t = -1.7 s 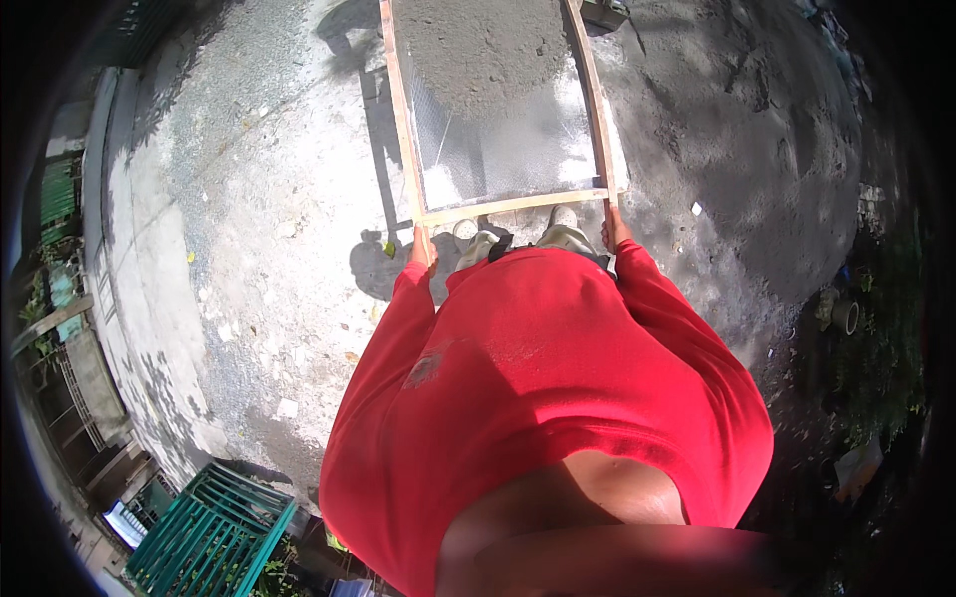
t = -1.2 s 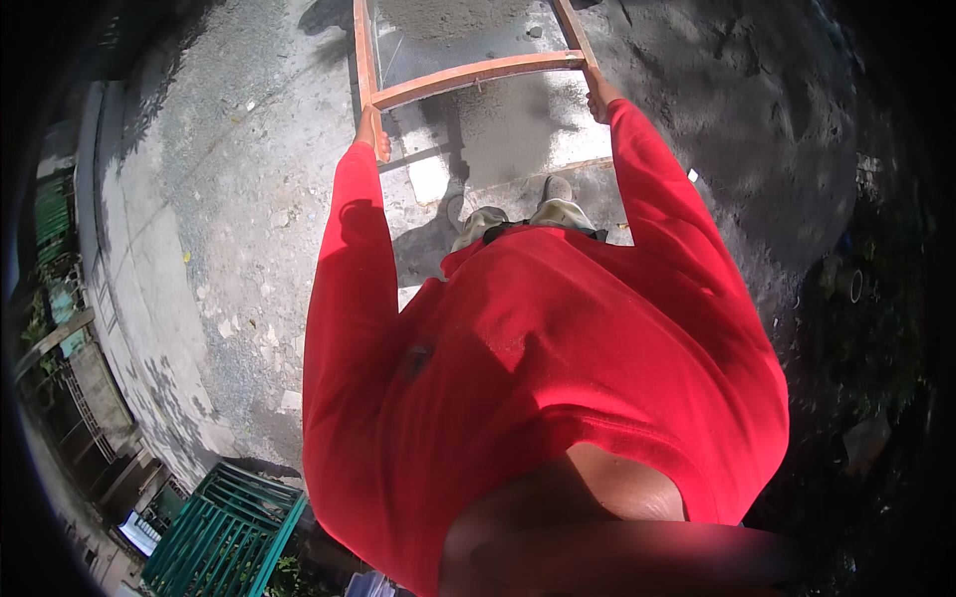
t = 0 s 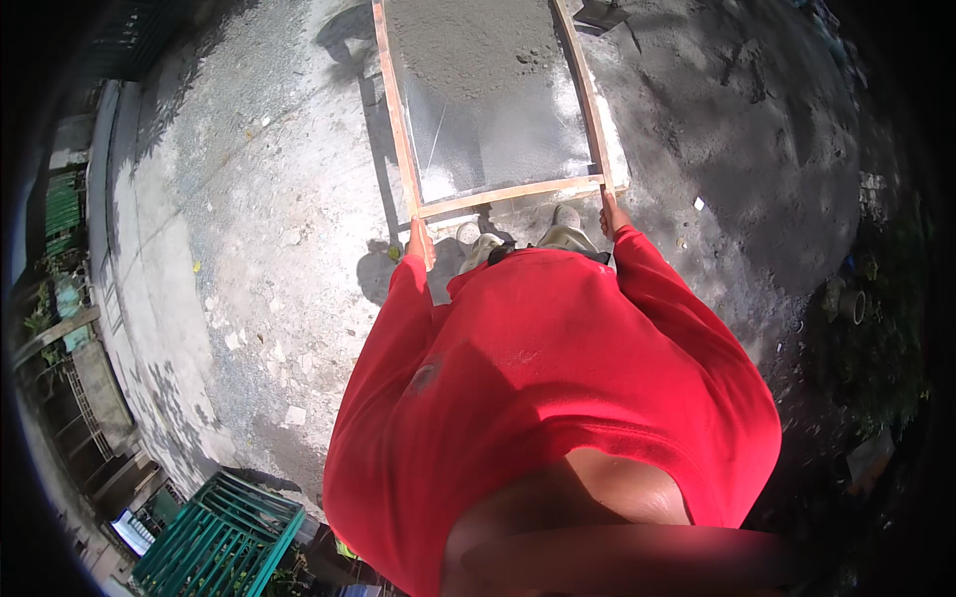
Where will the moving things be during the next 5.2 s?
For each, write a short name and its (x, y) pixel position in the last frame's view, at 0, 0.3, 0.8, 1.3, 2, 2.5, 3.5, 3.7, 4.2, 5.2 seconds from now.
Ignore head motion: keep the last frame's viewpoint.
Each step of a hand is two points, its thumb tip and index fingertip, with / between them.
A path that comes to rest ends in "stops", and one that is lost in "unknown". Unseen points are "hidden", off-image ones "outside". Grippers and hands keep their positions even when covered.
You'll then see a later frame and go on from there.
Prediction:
wooden-framed mesh sieve: (481, 63) (482, 62) (471, 32) (469, 1) (476, 33) (489, 85) (491, 76) (480, 61) (486, 69) (491, 83)
left hand: (411, 217)/(425, 242) (412, 214)/(426, 239) (405, 204)/(421, 229) (387, 149)/(404, 176) (404, 199)/(419, 225) (408, 211)/(424, 236) (421, 238)/(436, 259) (396, 169)/(413, 196) (417, 229)/(432, 250) (416, 236)/(432, 257)
right hand: (608, 190)/(603, 211) (609, 190)/(604, 212) (602, 179)/(598, 200) (592, 121)/(593, 145) (603, 176)/(600, 198) (610, 188)/(605, 207) (620, 218)/(611, 235) (608, 142)/(603, 165) (615, 205)/(606, 221) (618, 216)/(610, 233)

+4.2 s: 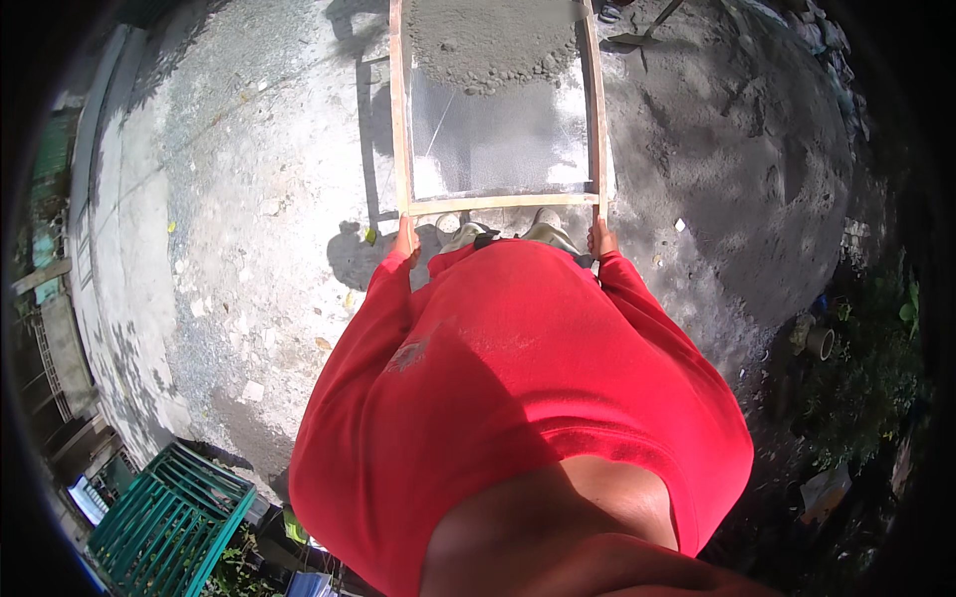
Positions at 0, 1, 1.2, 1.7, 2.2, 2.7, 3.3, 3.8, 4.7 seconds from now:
wooden-framed mesh sieve: (496, 63) (499, 77) (494, 63) (496, 77) (493, 56) (503, 87) (493, 61) (490, 21) outside
left hand: (401, 212)/(412, 235) (399, 219)/(412, 242) (383, 146)/(395, 176) (395, 218)/(410, 240) (367, 96)/(380, 127) (398, 208)/(413, 228) (385, 194)/(403, 216) (374, 113)/(386, 144) (369, 103)/(382, 132)
right hand: (601, 214)/(590, 229) (603, 225)/(592, 241) (603, 151)/(591, 172) (598, 220)/(588, 236) (607, 98)/(599, 123) (604, 216)/(594, 233) (595, 196)/(585, 215) (604, 118)/(594, 141) (600, 101)/(593, 124)

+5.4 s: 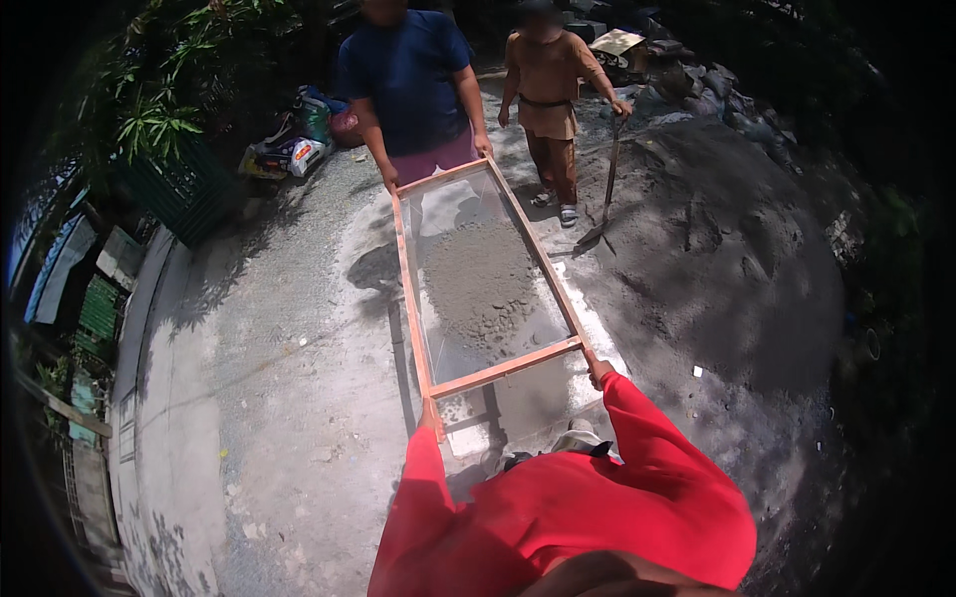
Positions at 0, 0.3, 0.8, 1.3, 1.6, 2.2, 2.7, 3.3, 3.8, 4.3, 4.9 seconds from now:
wooden-framed mesh sieve: (474, 263) (469, 257) (478, 273) (478, 289) (480, 284) (482, 296) (463, 250) (476, 280) (479, 282) (460, 249) (482, 287)
left hand: (422, 398)/(437, 421) (416, 392)/(430, 415) (430, 418)/(444, 439) (433, 439)/(446, 459) (432, 435)/(448, 454) (437, 454)/(454, 473) (398, 368)/(413, 393) (429, 423)/(442, 445) (444, 436)/(453, 453) (418, 370)/(428, 393) (442, 442)/(455, 462)
right hand: (589, 350)/(590, 372) (581, 347)/(584, 368) (592, 375)/(591, 395) (594, 400)/(595, 418) (597, 393)/(596, 412) (604, 417)/(601, 434) (571, 325)/(574, 348) (595, 378)/(595, 398) (601, 390)/(600, 408) (585, 321)/(583, 344) (609, 400)/(605, 419)

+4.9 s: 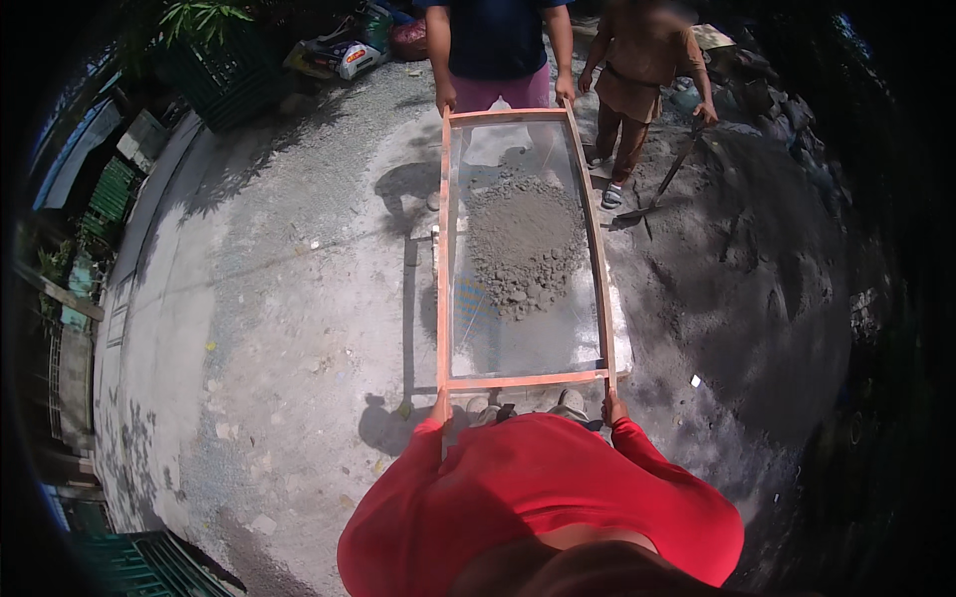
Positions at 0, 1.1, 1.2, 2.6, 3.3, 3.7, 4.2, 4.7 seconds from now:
wooden-framed mesh sieve: (521, 234) (513, 184) (512, 183) (514, 238) (522, 267) (517, 201) (519, 247) (512, 199)
left hand: (440, 383)/(447, 405) (434, 315)/(436, 329) (433, 308)/(435, 321) (431, 390)/(433, 403) (446, 441)/(445, 443) (422, 314)/(426, 322) (431, 410)/(436, 422) (418, 325)/(422, 344)
right hand: (613, 385)/(604, 402) (615, 311)/(610, 318) (616, 304)/(611, 311) (604, 385)/(599, 396) (609, 430)/(607, 435) (621, 305)/(609, 314) (603, 420)/(602, 431) (602, 332)/(596, 339)

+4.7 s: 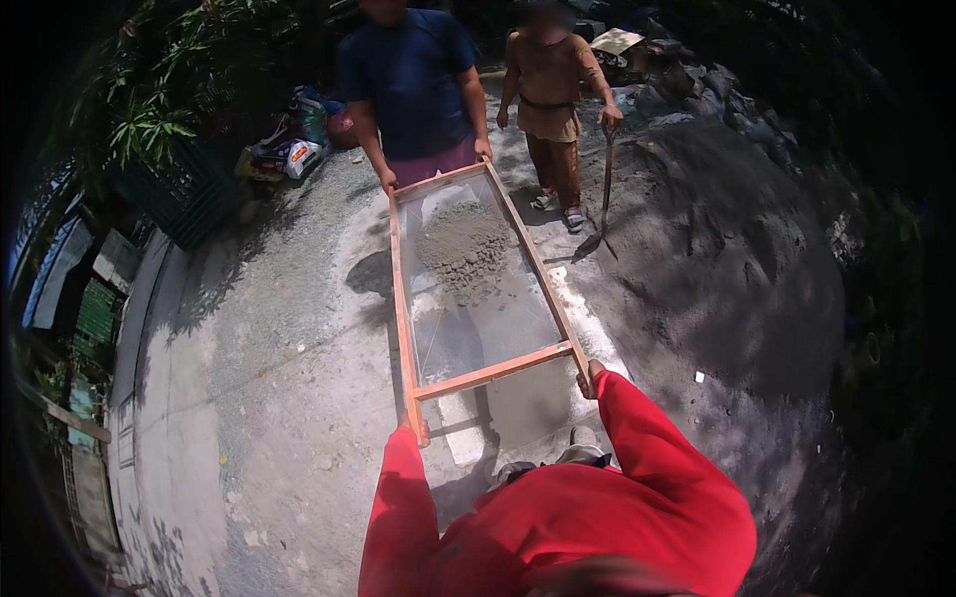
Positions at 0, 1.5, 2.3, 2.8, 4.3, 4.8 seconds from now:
wooden-framed mesh sieve: (466, 267) (469, 260) (474, 277) (482, 304) (456, 266) (482, 296)
left hand: (410, 407)/(419, 423) (418, 402)/(427, 412) (428, 422)/(439, 435) (439, 468)/(452, 480) (413, 387)/(428, 401) (436, 454)/(449, 469)
right hand: (587, 366)/(582, 375) (591, 351)/(584, 357) (600, 371)/(596, 384) (614, 421)/(609, 434) (595, 342)/(589, 350) (610, 411)/(605, 420)

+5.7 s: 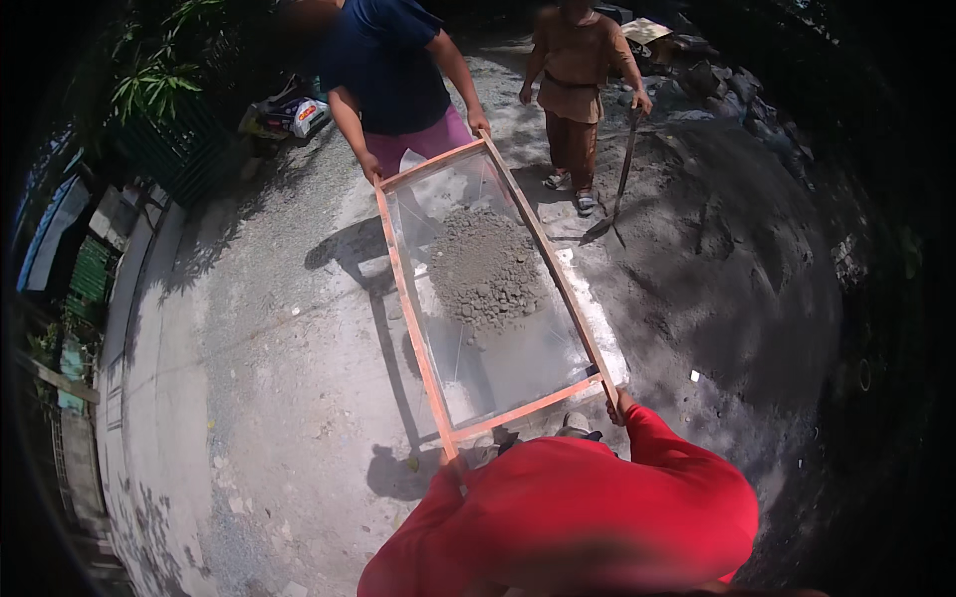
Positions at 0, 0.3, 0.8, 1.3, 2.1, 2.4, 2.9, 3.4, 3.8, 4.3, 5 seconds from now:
wooden-framed mesh sieve: (474, 279) (403, 260) (364, 310) (312, 367) (258, 474) (247, 494) (264, 472) (257, 470) (221, 577) (240, 524) (244, 491)
left hand: (442, 442)/(455, 457) (372, 413)/(387, 428) (333, 456)/(348, 472) (307, 508)/(323, 519) (290, 569)/(301, 576) outside (346, 590)/(362, 595) (356, 574)/(372, 576) outside unknown
right hand: (612, 388)/(607, 403) (546, 349)/(543, 365) (505, 403)/(500, 417) (461, 434)/(459, 450) (393, 512)/(397, 526) (384, 531)/(387, 546) (425, 489)/(435, 504) (400, 485)/(407, 502) outside (353, 546)/(362, 559) (380, 522)/(385, 537)

